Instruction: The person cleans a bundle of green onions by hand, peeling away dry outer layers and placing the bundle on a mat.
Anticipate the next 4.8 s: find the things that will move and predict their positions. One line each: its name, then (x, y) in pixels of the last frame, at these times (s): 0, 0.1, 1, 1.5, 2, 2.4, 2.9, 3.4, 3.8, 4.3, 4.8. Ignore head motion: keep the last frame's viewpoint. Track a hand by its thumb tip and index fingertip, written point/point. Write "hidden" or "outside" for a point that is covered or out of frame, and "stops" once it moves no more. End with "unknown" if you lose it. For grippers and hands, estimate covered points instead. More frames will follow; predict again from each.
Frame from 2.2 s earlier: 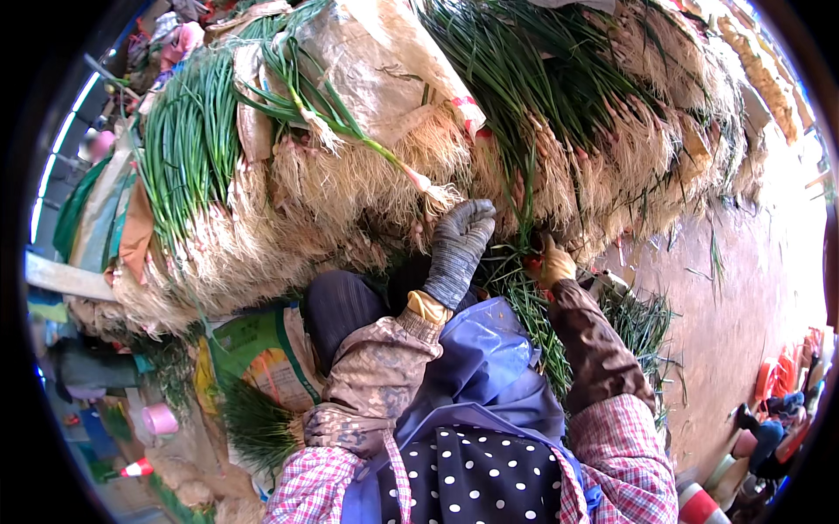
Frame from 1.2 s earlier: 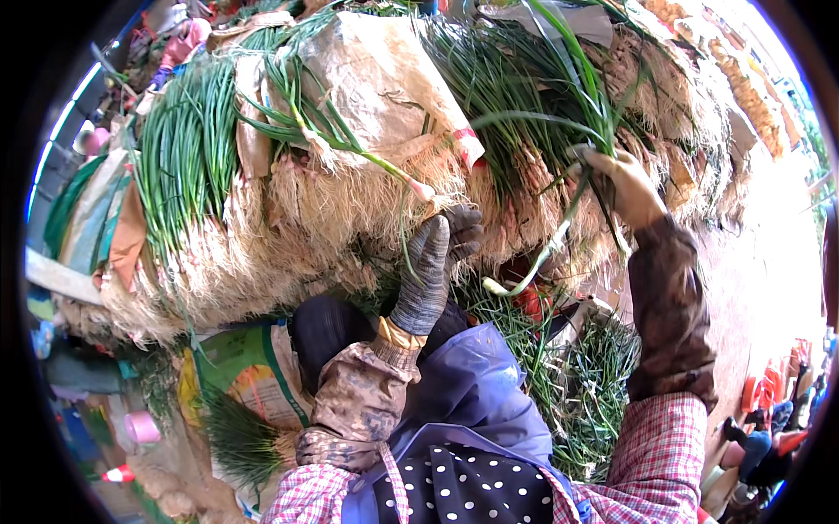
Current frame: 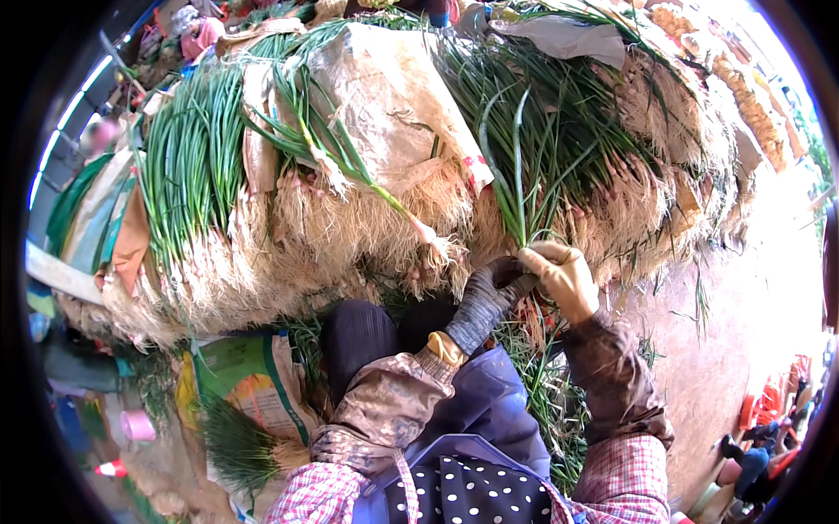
bundle of green onions: (519, 216) (520, 220) (495, 229) (498, 225) (506, 221) (502, 227) (502, 235) (537, 212) (400, 188) (466, 236) (457, 240)
left hand: (529, 278)/(529, 267) (527, 279)/(528, 274) (504, 272)/(507, 271) (506, 278)/(500, 277) (499, 275)/(497, 267) (504, 286)/(513, 295) (502, 294)/(502, 303) (524, 302)/(525, 252) (486, 260)/(495, 243) (511, 275)/(512, 273) (492, 272)/(498, 270)
right hand: (531, 251)/(530, 251) (528, 250)/(523, 250) (522, 245)/(500, 254) (521, 246)/(509, 244) (513, 259)/(508, 262) (500, 243)/(490, 237) (498, 268)/(502, 263) (552, 205)/(558, 198) (586, 129)/(582, 137) (507, 305)/(514, 299) (519, 221)/(530, 206)

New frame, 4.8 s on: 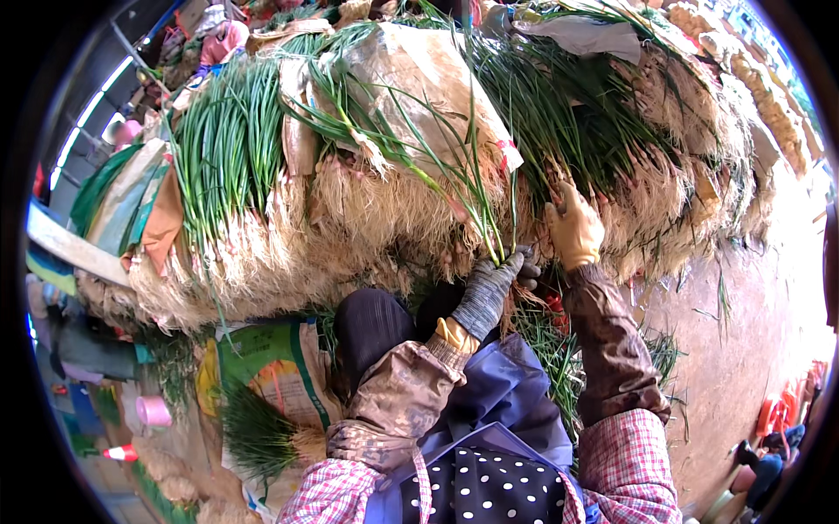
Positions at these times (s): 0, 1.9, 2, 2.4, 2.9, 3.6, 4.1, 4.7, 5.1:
left hand: (523, 256)/(528, 255) (514, 258)/(510, 257) (517, 259)/(513, 258) (518, 250)/(523, 246) (527, 245)/(530, 242) (529, 259)/(525, 258) stops
right hand: (547, 209)/(558, 195) (535, 243)/(545, 239) (538, 223)/(551, 219) (575, 123)/(580, 126) (555, 183)/(552, 191) (539, 350)/(549, 346) (537, 234)/(531, 242) (543, 246)/(552, 247) (535, 230)/(526, 236)

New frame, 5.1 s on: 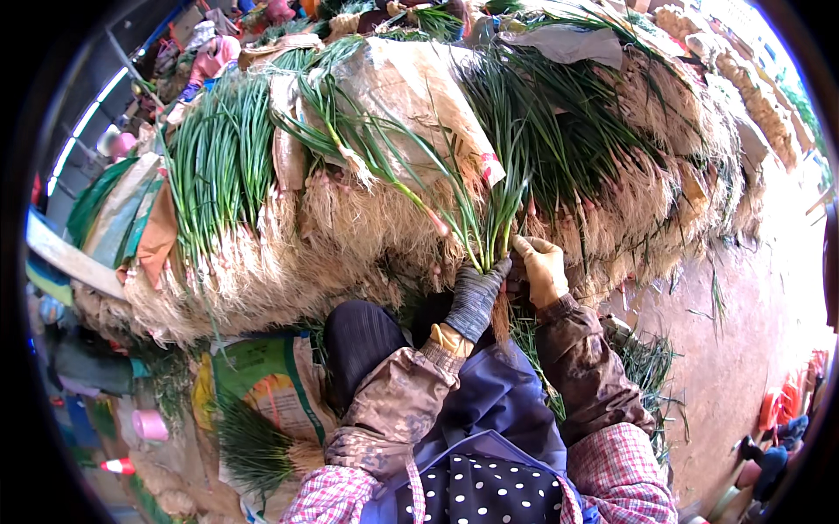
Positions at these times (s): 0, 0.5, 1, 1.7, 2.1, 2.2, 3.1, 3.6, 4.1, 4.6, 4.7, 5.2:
bundle of green onions: (485, 228) (462, 219) (470, 227) (475, 225) (467, 227) (474, 228) (471, 224) (431, 214) (459, 228) (469, 229) (473, 227) (478, 226)
left hand: (512, 260)/(511, 260) (489, 248)/(492, 247) (506, 267)/(502, 266) (499, 262)/(490, 261) (476, 263)/(466, 264) (488, 268)/(480, 265) (500, 274)/(503, 264) (478, 253)/(478, 244) (503, 276)/(500, 266) (507, 274)/(506, 274) (508, 278)/(506, 283) (499, 268)/(499, 273)
right hand: (517, 238)/(509, 244) (520, 223)/(525, 212) (503, 290)/(510, 294) (514, 248)/(502, 257) (490, 258)/(495, 256) (502, 258)/(504, 261) (496, 250)/(520, 223) (537, 211)/(543, 220) (505, 281)/(502, 298) (506, 235)/(493, 238) (509, 236)/(497, 237) (495, 262)/(490, 265)

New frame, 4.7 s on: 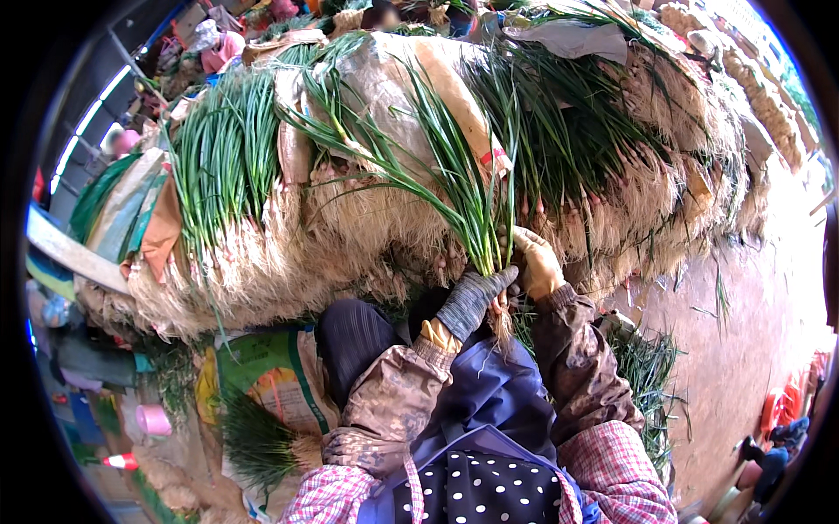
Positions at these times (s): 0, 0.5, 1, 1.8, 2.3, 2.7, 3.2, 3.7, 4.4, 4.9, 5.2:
bundle of green onions: (478, 220) (484, 220) (460, 218) (492, 231) (486, 224) (481, 228) (494, 229) (490, 232) (508, 236) stops
left hand: (513, 271)/(511, 277) (504, 261)/(504, 267) (492, 258)/(490, 251) (517, 281)/(508, 274) (509, 274)/(510, 268) (510, 271)/(506, 272) (518, 281)/(511, 280) (517, 288)/(512, 269) (527, 295)/(524, 272) (529, 301)/(518, 275) (526, 305)/(519, 297)
right hand: (514, 230)/(503, 231) (500, 256)/(496, 259) (501, 284)/(511, 281) (522, 258)/(518, 262) (519, 248)/(501, 246) (516, 287)/(517, 287) (536, 272)/(540, 272) (607, 260)/(605, 262) (529, 297)/(534, 265) (546, 260)/(550, 257) (545, 261)/(550, 256)

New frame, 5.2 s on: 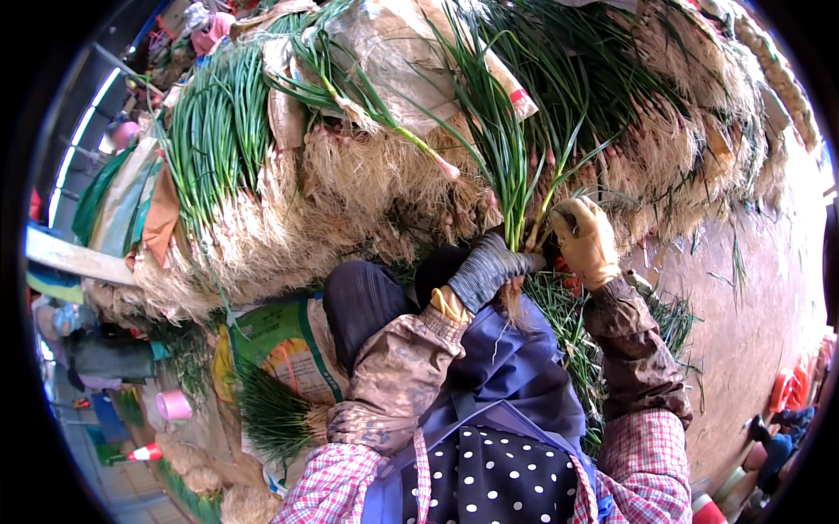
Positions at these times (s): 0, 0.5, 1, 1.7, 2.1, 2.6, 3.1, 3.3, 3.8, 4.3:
bundle of green onions: (515, 194) (511, 190) (442, 162) (496, 175) (488, 173) (473, 178) (455, 177) (466, 174) (482, 178) (478, 177)
left hand: (537, 264)/(530, 255) (544, 245)/(542, 243) (488, 210)/(494, 185) (530, 227)/(525, 236) (516, 219)/(515, 227) (503, 224)/(497, 225) (498, 219)/(498, 214) (513, 227)/(506, 207) (521, 225)/(513, 218) (512, 226)/(502, 218)
right hand: (556, 217)/(561, 211) (567, 214)/(573, 207) (575, 262)/(576, 254) (525, 250)/(541, 248) (526, 192)/(523, 198) (504, 212)/(507, 211) (523, 264)/(539, 263) (512, 159)/(530, 155) (515, 207)/(512, 210) (526, 206)/(520, 208)

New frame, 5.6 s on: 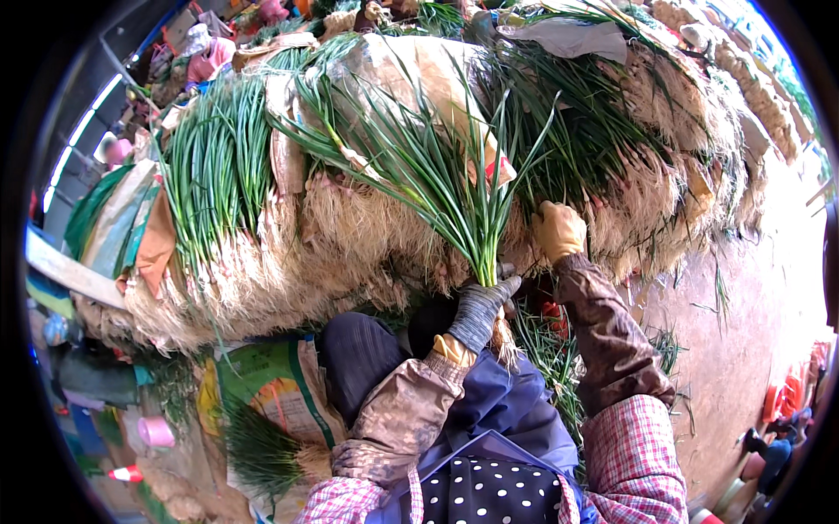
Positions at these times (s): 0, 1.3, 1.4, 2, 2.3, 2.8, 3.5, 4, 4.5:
right hand: (532, 220)/(544, 218) (511, 266)/(511, 271) (509, 270)/(510, 274) (535, 251)/(544, 251) (522, 302)/(522, 299) (517, 241)/(509, 247) (515, 240)/(508, 244) (559, 360)/(567, 358) (512, 292)/(518, 294)

